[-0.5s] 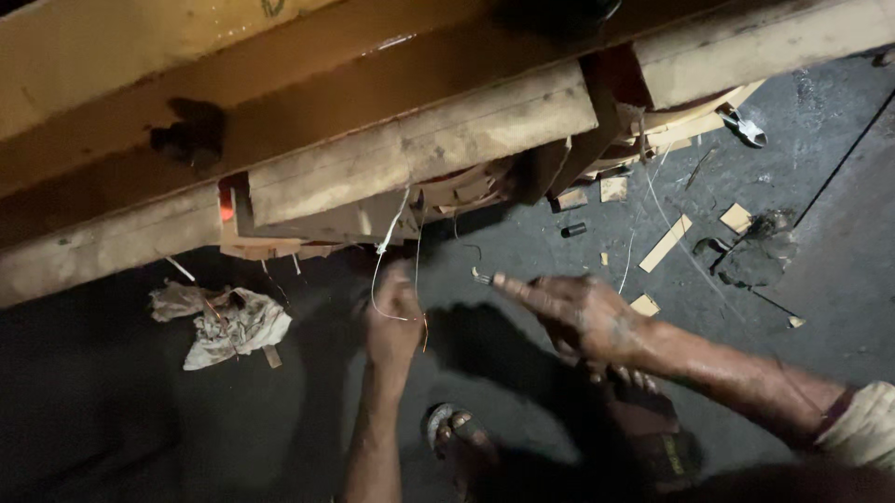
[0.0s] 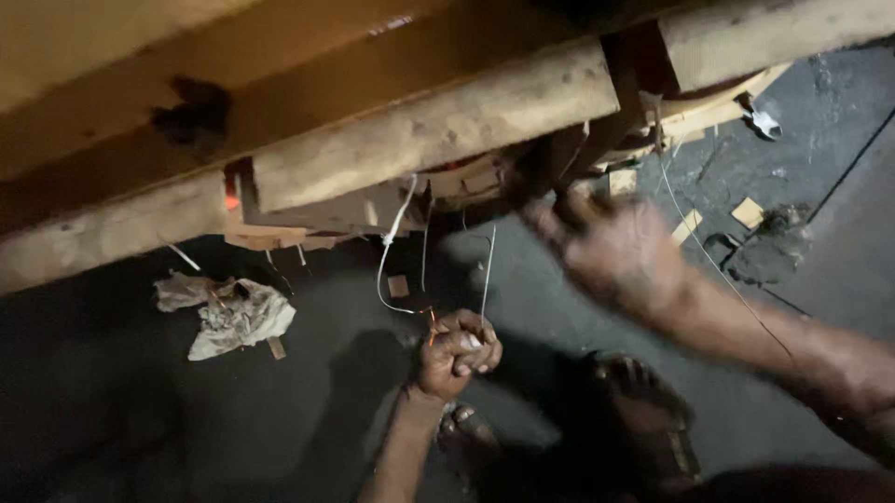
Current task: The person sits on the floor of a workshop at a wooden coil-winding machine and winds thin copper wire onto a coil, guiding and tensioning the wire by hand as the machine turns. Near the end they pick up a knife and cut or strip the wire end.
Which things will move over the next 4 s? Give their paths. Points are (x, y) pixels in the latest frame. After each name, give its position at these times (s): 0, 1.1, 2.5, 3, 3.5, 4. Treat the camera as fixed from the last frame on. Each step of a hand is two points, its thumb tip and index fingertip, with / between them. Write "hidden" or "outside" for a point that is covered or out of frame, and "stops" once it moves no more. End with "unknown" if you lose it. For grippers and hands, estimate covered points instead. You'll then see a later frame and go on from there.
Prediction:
knife with pointed steel blade: (526, 210) (487, 233) (496, 236) (498, 273) (509, 206) (483, 316)
thin copper coil lead wire: (488, 270) (477, 251) (486, 244) (431, 235) (498, 254) (488, 238)
left hand: (467, 339)/(482, 336) (447, 357)/(462, 351) (452, 347)/(465, 338) (404, 287)/(398, 273) (445, 346)/(464, 350) (442, 346)/(456, 335)
right hand: (581, 264)/(529, 234) (531, 270)/(482, 248) (518, 286)/(490, 243) (573, 306)/(508, 254) (525, 291)/(494, 244) (534, 307)/(506, 284)

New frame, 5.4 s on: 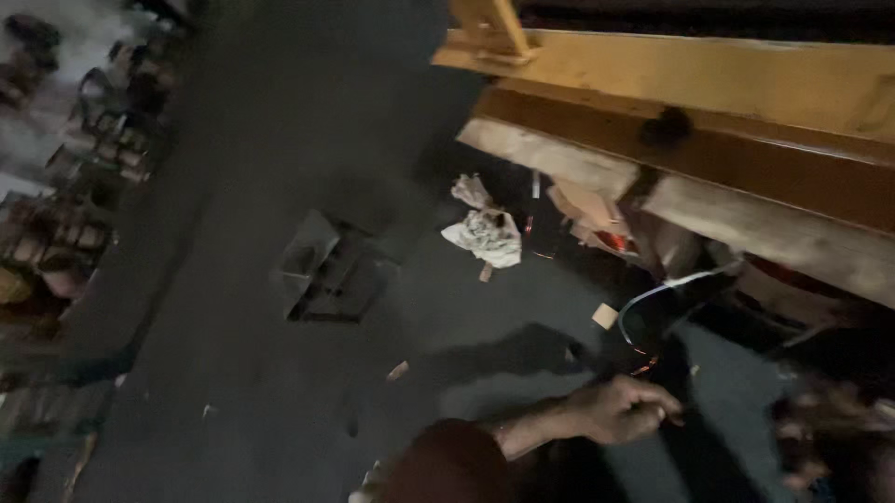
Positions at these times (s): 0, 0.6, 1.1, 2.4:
knife with pointed steel blade: hidden (679, 483) outside (673, 383)
left hand: (668, 414)/(689, 415) (664, 368)/(673, 360) (638, 416)/(636, 419) (614, 372)/(631, 383)
right hand: (752, 429)/(741, 378) outside/(687, 467) outside/(650, 498) (661, 370)/(655, 366)

